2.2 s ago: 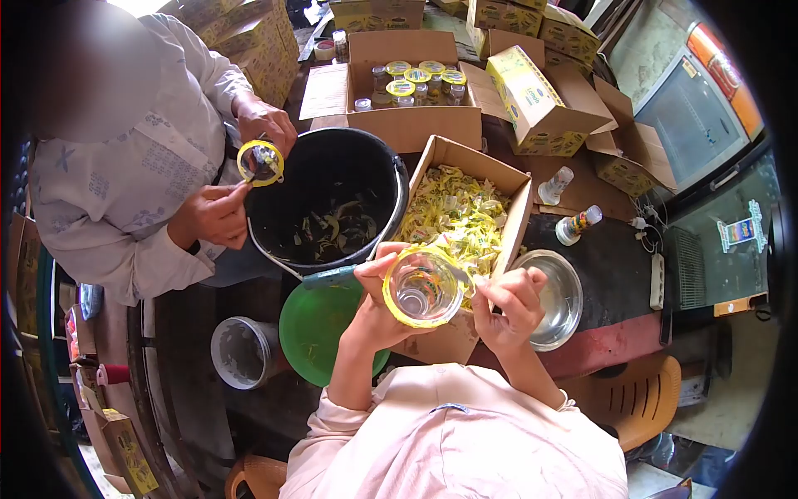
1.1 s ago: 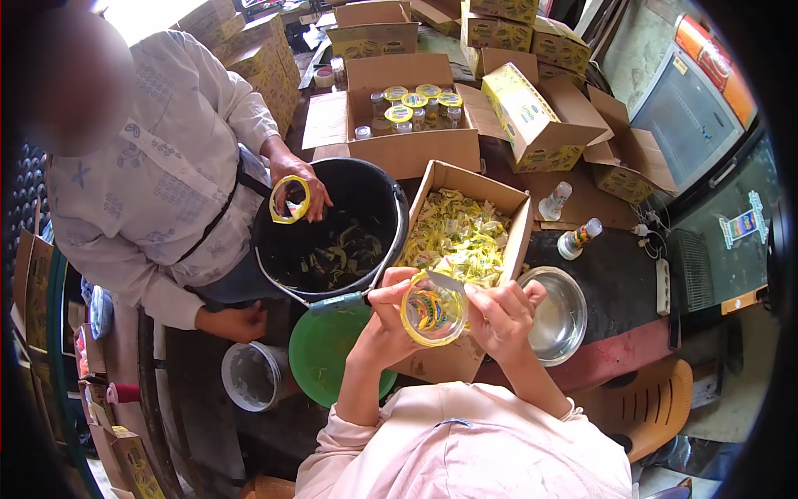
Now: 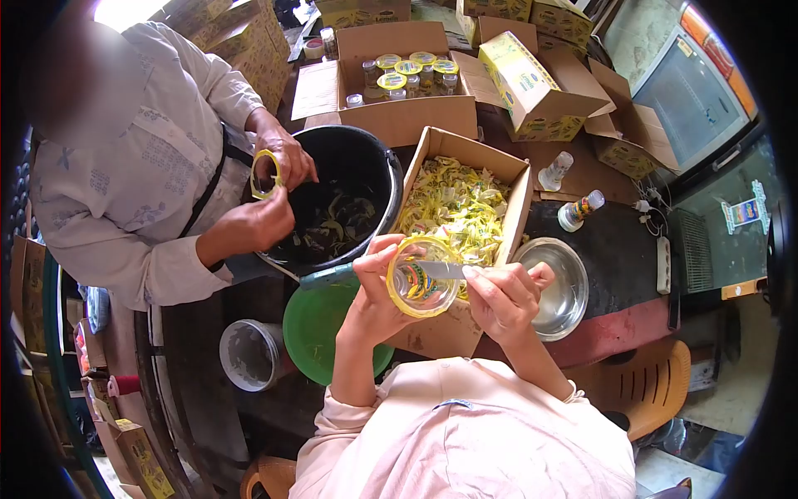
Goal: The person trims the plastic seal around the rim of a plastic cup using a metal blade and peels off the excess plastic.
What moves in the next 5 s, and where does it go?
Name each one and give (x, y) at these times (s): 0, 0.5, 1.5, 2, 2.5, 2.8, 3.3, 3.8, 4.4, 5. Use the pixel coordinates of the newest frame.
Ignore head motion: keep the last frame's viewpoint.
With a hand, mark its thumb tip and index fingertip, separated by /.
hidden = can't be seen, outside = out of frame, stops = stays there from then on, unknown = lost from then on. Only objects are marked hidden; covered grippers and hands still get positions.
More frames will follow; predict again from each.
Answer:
clear plastic cup with yellow rim: (424, 277) (431, 277) (426, 270) (429, 274) (435, 279) (437, 282) (437, 288) (439, 289) (451, 266) (438, 244)
flat metal blade: (444, 271) (446, 274) (474, 255) (471, 251) (469, 248) (471, 252) (469, 256) (469, 255) (489, 237) (491, 241)
left hand: (441, 293)/(395, 253) (449, 299)/(402, 256) (448, 301)/(398, 239) (447, 311)/(405, 238) (450, 317)/(415, 240) (451, 320)/(422, 241) (460, 314)/(439, 257) (457, 325)/(438, 250) (462, 304)/(466, 247) (452, 261)/(430, 214)
right hand: (469, 279)/(465, 275) (471, 277)/(470, 279) (472, 274)/(480, 279) (470, 274)/(478, 274) (471, 271)/(478, 271) (473, 277)/(479, 275) (473, 278)/(478, 276) (475, 280)/(483, 279) (490, 262)/(495, 259) (485, 268)/(494, 252)

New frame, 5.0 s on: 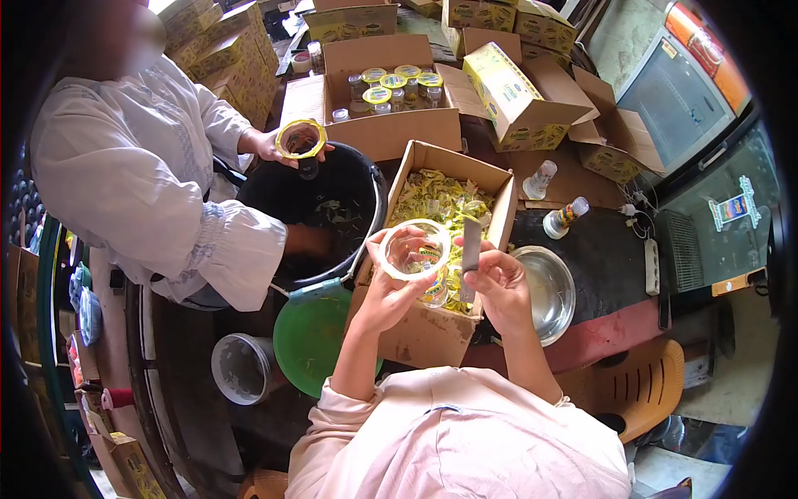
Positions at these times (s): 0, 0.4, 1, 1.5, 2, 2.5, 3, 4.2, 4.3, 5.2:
clear plastic cup with yellow rim: (419, 259) (417, 259) (394, 253) (394, 257) (398, 268) (385, 267) (389, 278) (393, 265) stops
flat metal blade: (470, 256) (455, 260) (456, 280) (460, 257) (430, 268) (435, 315) stops
left hand: (433, 276)/(411, 231) (432, 287)/(420, 241) (407, 269)/(383, 228) (413, 281)/(380, 241) (423, 286)/(374, 262) (411, 287)/(364, 253) (418, 298)/(364, 267) (412, 278)/(371, 263) (410, 275)/(368, 263) (416, 283)/(371, 260)
right hand: (465, 282)/(473, 267) (460, 279)/(459, 267) (471, 296)/(471, 288) (468, 277)/(471, 271) (457, 282)/(452, 276) (445, 328)/(443, 309) (448, 325)/(457, 315) (433, 258)/(437, 261) (435, 261)/(439, 264) (447, 245)/(447, 249)

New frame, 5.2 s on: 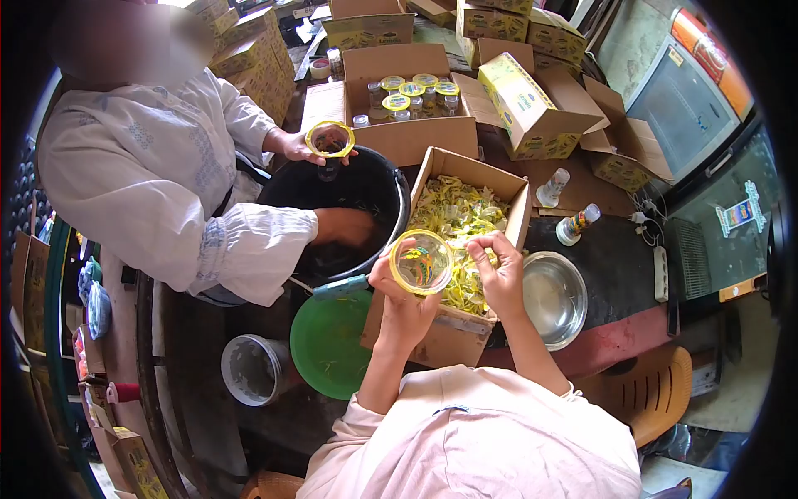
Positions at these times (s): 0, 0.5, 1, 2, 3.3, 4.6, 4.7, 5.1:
clear plastic cup with yellow rim: (421, 262) (407, 291) (394, 346) (434, 400) (482, 297) (505, 304) stops
flat metal blade: (454, 321) (454, 321) (454, 321) (452, 320) (510, 270) (522, 267) stops
left hand: (440, 280)/(400, 256) (429, 310)/(395, 273) (413, 346)/(380, 322) (435, 411)/(396, 381) (525, 334)/(445, 263) (539, 340)/(490, 266) (538, 340)/(491, 268) (535, 342)/(489, 260)
right hand: (471, 243)/(470, 248) (477, 268)/(480, 250) (489, 324)/(490, 317) (470, 331)/(468, 329) (518, 291)/(535, 292) (535, 286)/(547, 281) (536, 283)/(548, 279) (539, 277)/(551, 274)

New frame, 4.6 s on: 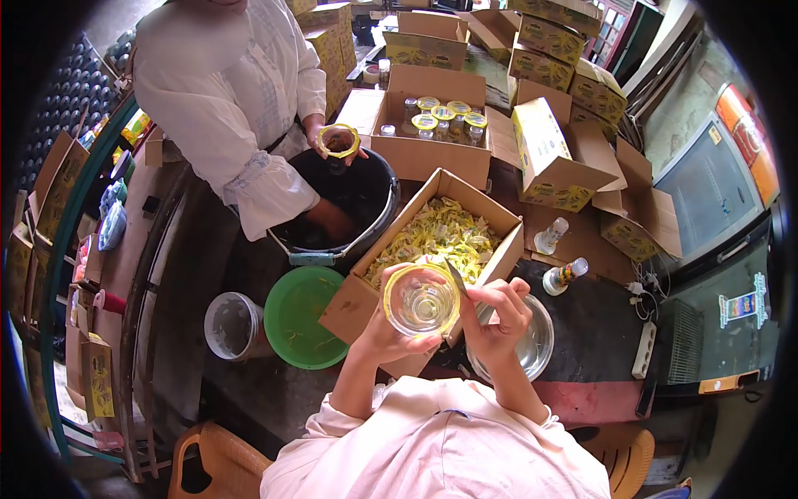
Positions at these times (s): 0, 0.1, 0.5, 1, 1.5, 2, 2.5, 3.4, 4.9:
clear plastic cup with yellow rim: (421, 301) (425, 303) (424, 301) (420, 291) (427, 298) (417, 296) (417, 286) stops
flat metal blade: (456, 278) (457, 276) (458, 274) (459, 279) (464, 278) (455, 292) (441, 283) (444, 278) (459, 263)
left hand: (445, 344)/(419, 265) (447, 345)/(422, 268) (438, 341)/(423, 261) (441, 330)/(410, 252) (445, 337)/(422, 260) (445, 324)/(415, 271) (438, 313)/(424, 260) stops
right hand: (458, 295)/(466, 291) (459, 293)/(466, 289) (464, 288)/(471, 286) (455, 294)/(464, 298) (460, 288)/(469, 290) (459, 298)/(466, 301) (451, 296)/(454, 299) (453, 290)/(457, 293) (461, 276)/(468, 279)

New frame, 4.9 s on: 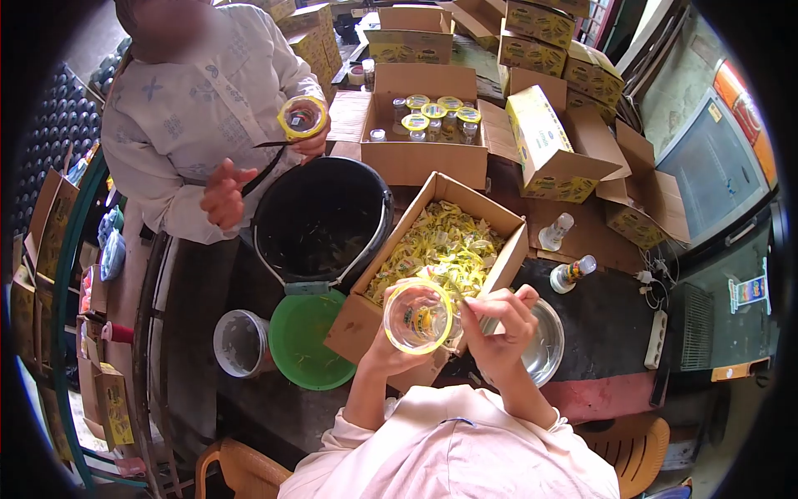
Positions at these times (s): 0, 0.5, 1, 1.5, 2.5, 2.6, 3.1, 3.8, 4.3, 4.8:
clear plastic cup with yellow rim: (418, 317) (420, 319) (428, 320) (425, 328) (429, 332) (434, 335) (432, 326) (434, 314) stops
flat metal blade: (458, 296) (448, 294) (460, 297) (459, 314) (461, 310) (462, 308) (461, 300) (474, 297) (467, 305) (468, 308)
left hand: (441, 345)/(421, 289) (444, 359)/(420, 297) (442, 354)/(425, 294) (453, 358)/(432, 303) (452, 365)/(437, 307) (455, 363)/(443, 314) (451, 353)/(440, 306) (447, 346)/(438, 285) (446, 343)/(431, 287) (445, 346)/(432, 290)
right hand: (461, 307)/(468, 313) (457, 306)/(464, 308) (466, 316)/(474, 316) (463, 327)/(470, 330) (467, 328)/(474, 329) (469, 325)/(474, 327) (466, 320)/(472, 319) (476, 314)/(482, 317) (467, 323)/(475, 327) (466, 317)/(475, 323)

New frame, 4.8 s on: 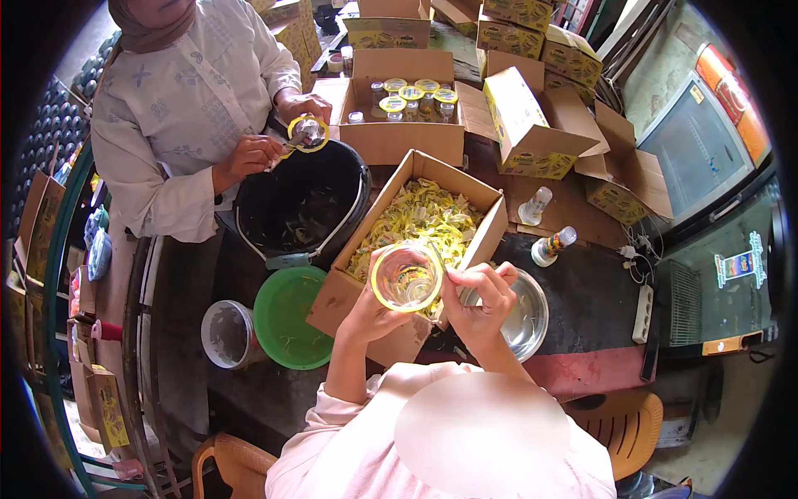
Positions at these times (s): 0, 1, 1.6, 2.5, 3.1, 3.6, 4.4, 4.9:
clear plastic cup with yellow rim: (407, 277) (408, 286) (407, 289) (405, 289) (399, 289) (375, 288) (330, 302) (308, 332)
flat metal blade: (443, 266) (439, 261) (436, 264) (437, 261) (447, 259) (437, 276) (409, 308) (421, 316)
left hand: (423, 307)/(407, 250) (428, 316)/(414, 255) (430, 319)/(418, 264) (427, 318)/(416, 265) (421, 318)/(407, 252) (352, 311)/(363, 244) (348, 314)/(323, 276) (326, 344)/(300, 308)
right hand: (442, 276)/(450, 280) (446, 279)/(452, 277) (443, 278)/(448, 279) (439, 280)/(445, 279) (450, 277)/(456, 280) (444, 280)/(445, 243) (420, 321)/(422, 301) (423, 322)/(416, 308)

